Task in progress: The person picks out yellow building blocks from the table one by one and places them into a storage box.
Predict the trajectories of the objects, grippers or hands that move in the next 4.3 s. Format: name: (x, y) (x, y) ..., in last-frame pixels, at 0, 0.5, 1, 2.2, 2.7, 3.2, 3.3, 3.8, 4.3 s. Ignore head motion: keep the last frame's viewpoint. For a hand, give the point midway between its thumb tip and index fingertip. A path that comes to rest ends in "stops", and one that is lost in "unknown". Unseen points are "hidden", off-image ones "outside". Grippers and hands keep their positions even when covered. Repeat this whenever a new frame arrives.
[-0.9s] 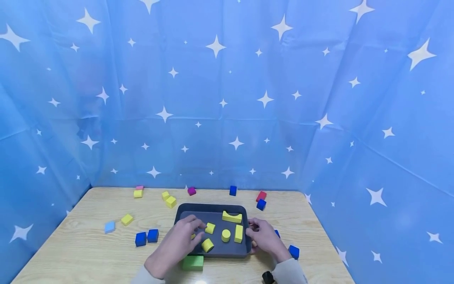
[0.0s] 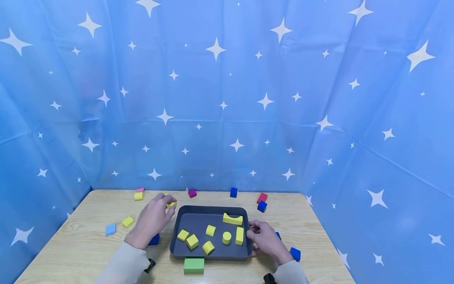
yellow cube: (172, 204) (172, 204) (174, 204) (174, 205) (178, 205) (186, 208) (186, 209) (190, 214) (194, 218)
left hand: (180, 206) (180, 200) (180, 205) (182, 207) (186, 206) (194, 210) (195, 211) (198, 216) (201, 221)

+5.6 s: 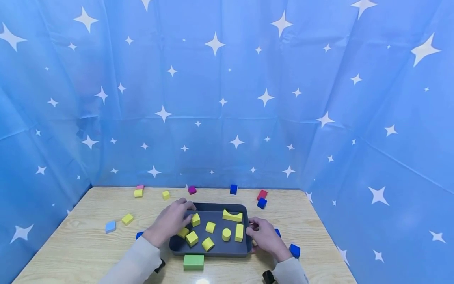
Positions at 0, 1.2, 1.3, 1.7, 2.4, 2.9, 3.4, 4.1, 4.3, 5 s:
yellow cube: (127, 219) hidden hidden hidden (129, 217) (130, 217) (131, 217) (134, 215) (136, 214) (148, 209)
left hand: (199, 215) (161, 207) (156, 208) (143, 215) (135, 219) (135, 220) (136, 220) (141, 216) (144, 215) (156, 211)

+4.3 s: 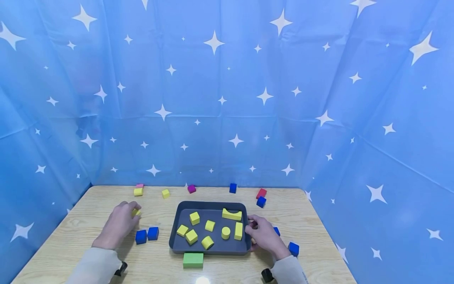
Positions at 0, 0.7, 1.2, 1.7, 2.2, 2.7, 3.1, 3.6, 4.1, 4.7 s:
yellow cube: (136, 212) (147, 208) (161, 205) (174, 206) (182, 208) (185, 210) (185, 212) stops
left hand: (143, 214) (156, 210) (170, 208) (182, 208) (190, 211) (192, 213) (192, 214) (193, 210) (189, 205) (178, 196)

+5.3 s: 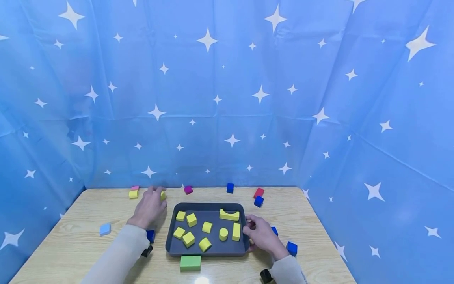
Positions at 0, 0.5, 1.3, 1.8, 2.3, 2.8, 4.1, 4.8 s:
yellow cube: (162, 196) (164, 197) (164, 202) (167, 201) (171, 200) (176, 201) (189, 212) (196, 222)
left hand: (170, 196) (171, 199) (171, 204) (175, 202) (179, 201) (183, 202) (199, 214) (204, 223)

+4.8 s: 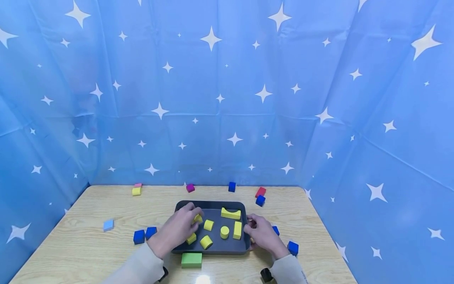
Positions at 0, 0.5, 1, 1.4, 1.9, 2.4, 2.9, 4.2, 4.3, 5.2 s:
left hand: (206, 221) (207, 225) (208, 228) (209, 228) (208, 226) (202, 220) (191, 213) (154, 195) (151, 194) (146, 196)

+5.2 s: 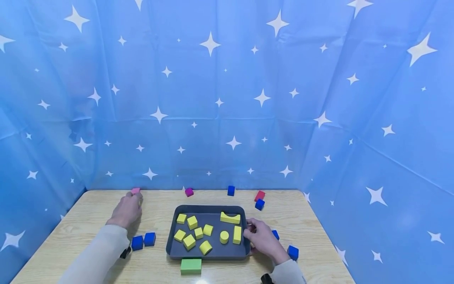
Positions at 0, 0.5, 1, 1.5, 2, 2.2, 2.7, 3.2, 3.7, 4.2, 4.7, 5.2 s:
yellow cylinder block: hidden (140, 204) (143, 204) (149, 200) (159, 197) (163, 195) (176, 195) (187, 197) (197, 201) (203, 206) (204, 210) (204, 213)
left hand: (144, 201) (144, 206) (149, 204) (156, 201) (167, 198) (171, 198) (184, 197) (195, 199) (205, 203) (211, 209) (212, 213) (211, 216)

